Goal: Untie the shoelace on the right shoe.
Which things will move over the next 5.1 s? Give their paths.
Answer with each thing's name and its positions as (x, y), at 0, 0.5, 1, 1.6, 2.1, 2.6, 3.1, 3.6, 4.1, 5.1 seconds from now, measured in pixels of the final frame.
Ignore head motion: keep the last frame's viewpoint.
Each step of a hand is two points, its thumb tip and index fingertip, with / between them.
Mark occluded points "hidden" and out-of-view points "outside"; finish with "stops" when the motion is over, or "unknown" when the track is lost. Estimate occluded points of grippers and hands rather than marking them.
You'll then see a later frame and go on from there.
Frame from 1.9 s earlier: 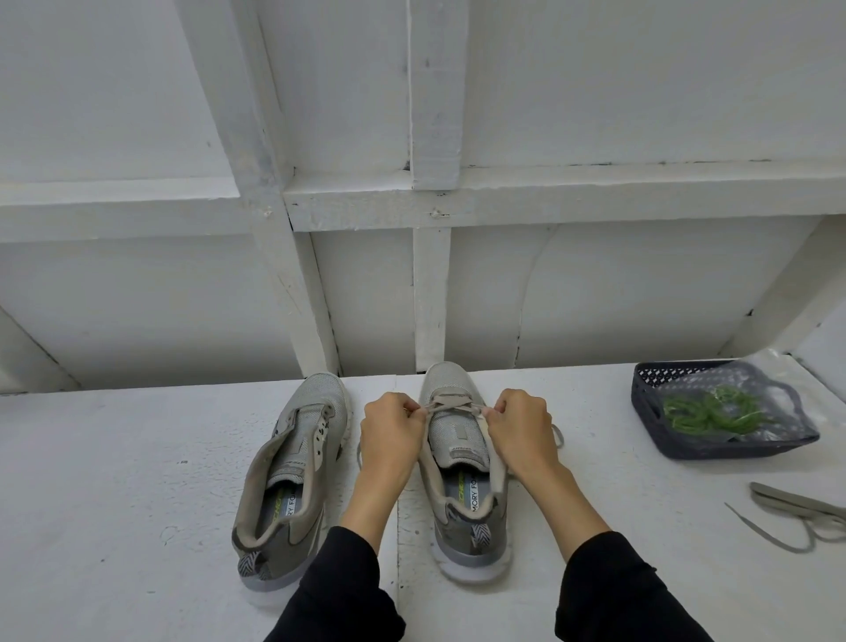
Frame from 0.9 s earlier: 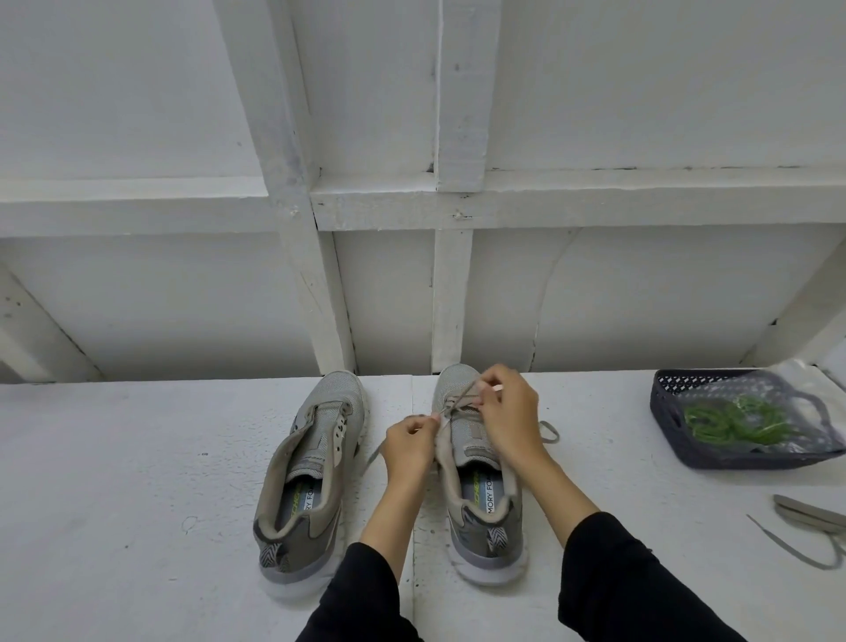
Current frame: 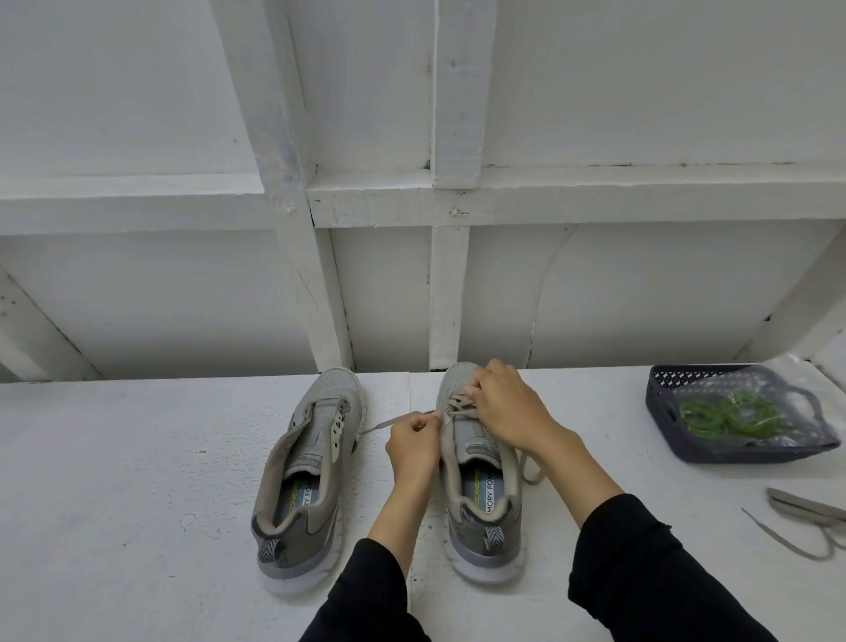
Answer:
grey shoelace: (461, 405) (466, 403) (462, 403) (483, 411) (468, 402) (480, 403) (485, 402) (476, 402) (486, 405) (457, 402)
left hand: (436, 413)/(444, 426) (430, 417)/(441, 427) (429, 415)/(437, 425) (430, 414)/(438, 423) (435, 407)/(441, 419) (476, 397)/(475, 408) (474, 388)/(479, 378) (449, 364)/(459, 380) (480, 391)/(478, 405) (433, 395)/(435, 401)
right hand: (467, 385)/(470, 392) (475, 359)/(471, 377) (465, 374)/(467, 395) (504, 394)/(506, 406) (508, 410)/(510, 434) (513, 413)/(510, 438) (514, 412)/(513, 438) (513, 411)/(510, 437) (512, 411)/(504, 433) (505, 410)/(503, 434)

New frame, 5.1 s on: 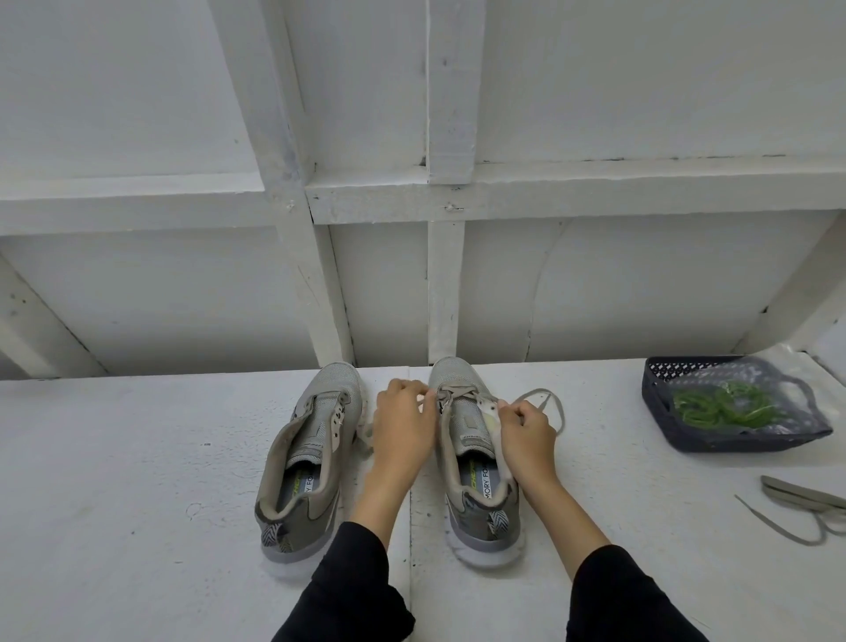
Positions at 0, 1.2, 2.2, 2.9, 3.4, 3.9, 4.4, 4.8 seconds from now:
grey shoelace: (455, 393) (450, 396) (462, 395) (454, 388) (449, 396) (448, 398) (504, 407) (487, 391)
left hand: (431, 387)/(433, 393) (432, 398)/(431, 406) stops
right hand: (502, 401)/(499, 424) (480, 410)/(456, 399) (502, 389)/(494, 359) (466, 368)/(459, 378) (453, 390)/(459, 406) (448, 396)/(461, 404) (540, 361)/(539, 372) (486, 376)/(512, 373)

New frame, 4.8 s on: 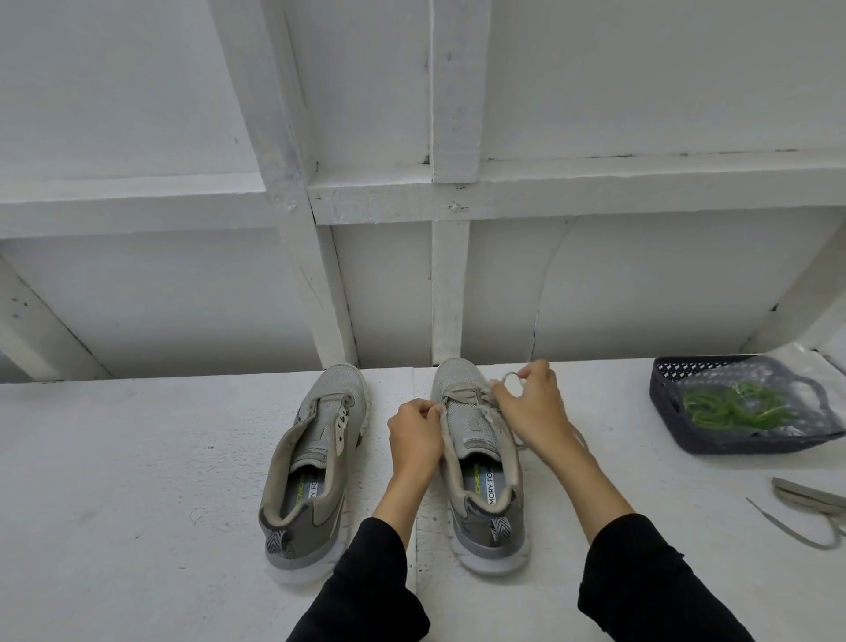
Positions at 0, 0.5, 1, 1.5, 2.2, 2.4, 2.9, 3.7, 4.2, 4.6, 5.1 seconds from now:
grey shoelace: (493, 393) (479, 394) (467, 392) (485, 395) (484, 391) (486, 392) (465, 399) (449, 403) (466, 394) (463, 393) (428, 396)
left hand: (434, 403)/(441, 409) (447, 399)/(466, 373) (428, 375)/(441, 380) (474, 388)/(472, 396) (467, 381)/(475, 388) (472, 396)/(474, 405) (440, 365)/(452, 370) (391, 362)/(401, 371) (424, 405)/(425, 388) (440, 386)/(439, 394) (374, 352)/(380, 359)
right hand: (492, 378)/(518, 375) (504, 404)/(496, 420) (507, 404)/(496, 407) (505, 402)/(494, 406) (505, 403)/(493, 414) (505, 404)/(491, 415) (506, 404)/(493, 415) (506, 402)/(493, 411) (501, 402)/(492, 416) (485, 401)/(488, 401) (501, 400)/(494, 411)

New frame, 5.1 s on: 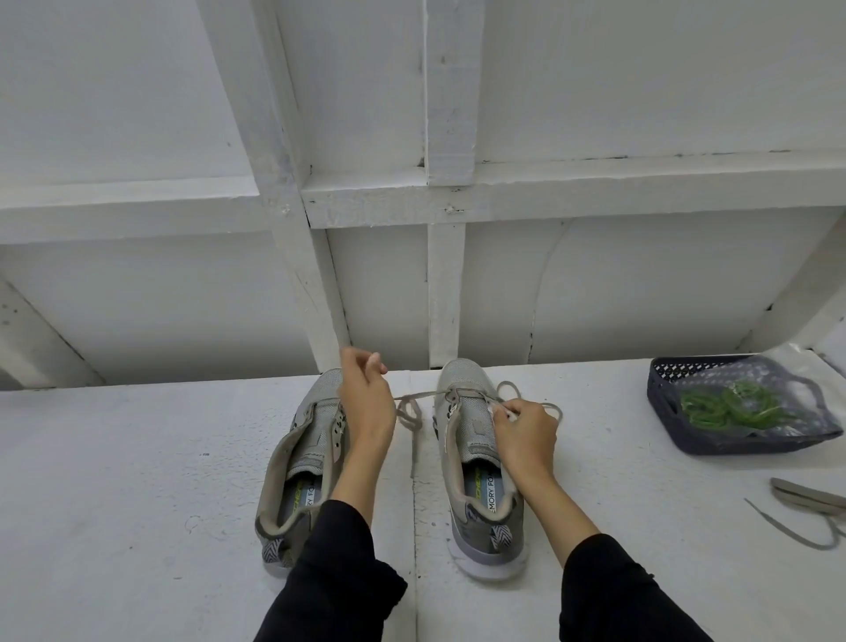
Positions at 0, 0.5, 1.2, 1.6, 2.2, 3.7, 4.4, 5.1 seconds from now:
grey sneaker: (477, 467) (477, 468) (478, 467) (477, 468) (479, 467) (525, 454) (528, 441) (528, 441)
grey shoelace: (426, 400) (461, 394) (457, 394) (414, 410) (426, 407) (395, 423) (392, 428) (427, 415)
left hand: (371, 356)/(377, 363) (445, 388)/(446, 397) (446, 387)/(442, 399) (371, 353)/(386, 366) (404, 360)/(419, 375) (376, 357)/(383, 364) (369, 352)/(378, 351) (383, 362)/(392, 368)
right hand: (498, 403)/(492, 414) (496, 403)/(489, 410) (498, 405)/(491, 411) (497, 406)/(491, 413) (498, 404)/(491, 414) (528, 386)/(531, 397) (433, 431)/(409, 422) (453, 389)/(447, 396)

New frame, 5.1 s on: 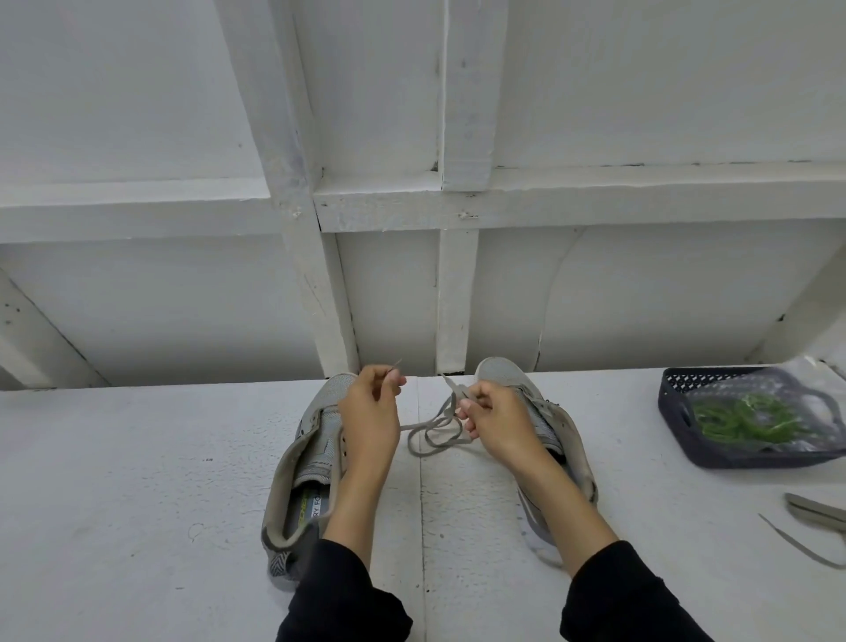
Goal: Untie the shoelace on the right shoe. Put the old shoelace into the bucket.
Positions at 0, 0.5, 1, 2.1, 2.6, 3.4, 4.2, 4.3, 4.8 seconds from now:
grey shoelace: (438, 425) (447, 414) (450, 422) (459, 408) (472, 334) (455, 347) (527, 411) (531, 408) (732, 440)
left hand: (393, 370)/(402, 376) (437, 401)/(445, 403) (424, 385)/(429, 397) (453, 366)/(447, 396) (419, 311)/(419, 346) (378, 337)/(394, 350) (526, 425)/(529, 451) (524, 418)/(522, 445) (682, 420)/(694, 451)
right hand: (464, 398)/(458, 405) (452, 411)/(450, 411) (481, 398)/(480, 389) (543, 388)/(525, 363) (555, 338)/(544, 364) (519, 333)/(519, 371) (551, 332)/(569, 369) (559, 336)/(567, 371) (775, 437)/(768, 450)

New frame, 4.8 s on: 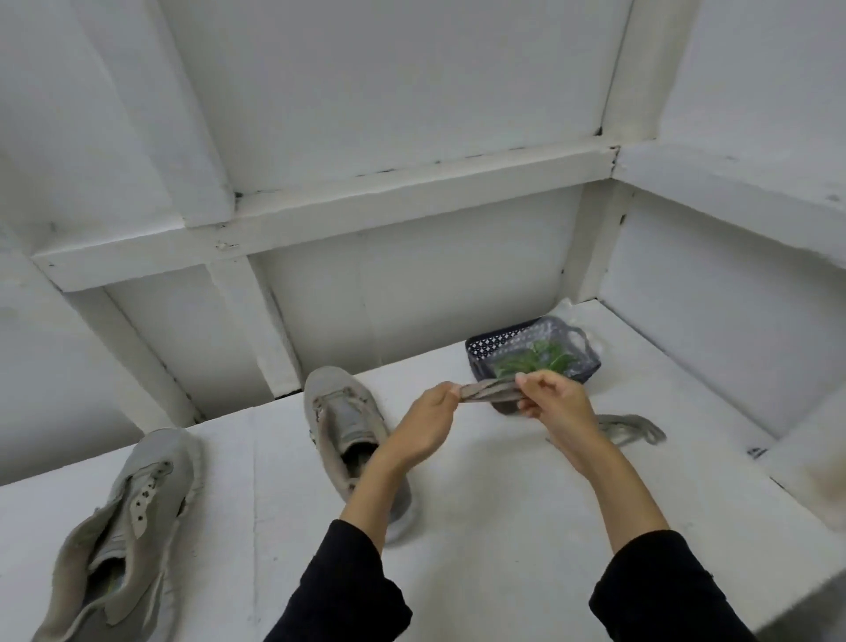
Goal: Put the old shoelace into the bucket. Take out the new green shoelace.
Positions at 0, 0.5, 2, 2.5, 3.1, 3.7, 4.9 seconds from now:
grey shoelace: (489, 390) (615, 423) outside outside hidden hidden hidden
grey shoelace: (627, 428) (591, 442) outside outside hidden hidden hidden
left hand: (453, 384)/(465, 408) (589, 419)/(592, 409) outside outside outside outside (514, 378)/(519, 373)
right hand: (517, 378)/(514, 390) (651, 429)/(642, 402) outside outside outside outside (591, 349)/(581, 330)

